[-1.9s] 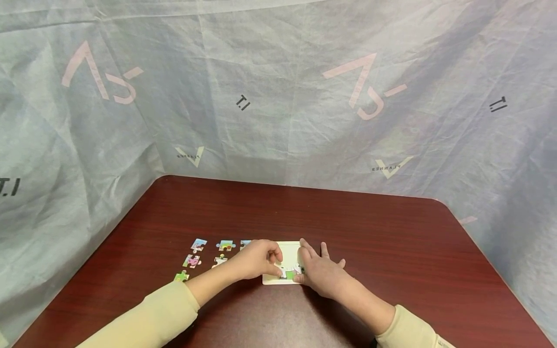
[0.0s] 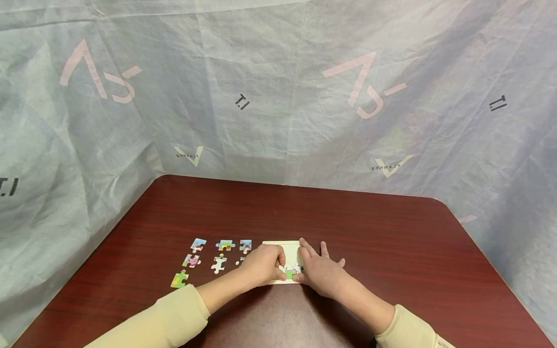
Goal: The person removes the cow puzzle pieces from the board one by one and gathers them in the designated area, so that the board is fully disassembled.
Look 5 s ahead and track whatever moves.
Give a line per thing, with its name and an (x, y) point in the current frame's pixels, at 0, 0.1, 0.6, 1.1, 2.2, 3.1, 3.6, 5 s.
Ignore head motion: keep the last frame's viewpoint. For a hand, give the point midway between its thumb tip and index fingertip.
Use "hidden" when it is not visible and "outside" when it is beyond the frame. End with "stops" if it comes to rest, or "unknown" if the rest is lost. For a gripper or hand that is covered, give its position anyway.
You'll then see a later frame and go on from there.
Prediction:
green and white puzzle edge piece: (287, 274) (287, 273) (282, 272) (269, 275) (225, 276) (212, 283) stops
left hand: (287, 273) (286, 271) (281, 265) (269, 266) (225, 269) (216, 274) (232, 268) (285, 271)

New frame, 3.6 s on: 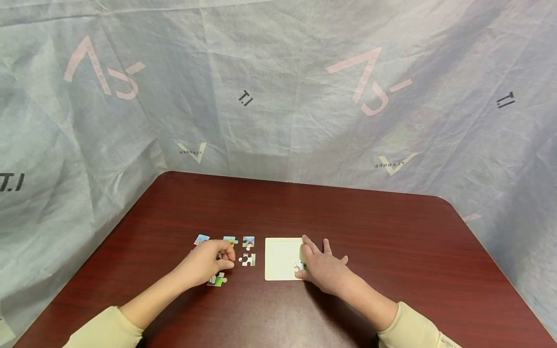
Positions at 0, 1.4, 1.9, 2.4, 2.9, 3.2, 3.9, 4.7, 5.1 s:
cow-patterned puzzle corner piece: (300, 267) (300, 267) (300, 267) (300, 267) (301, 265) (302, 264) (284, 263) (263, 262) (256, 265)
left hand: (235, 265) (288, 268) (298, 271) (302, 272) (302, 264) (301, 261) (284, 255) (265, 255) (257, 258)

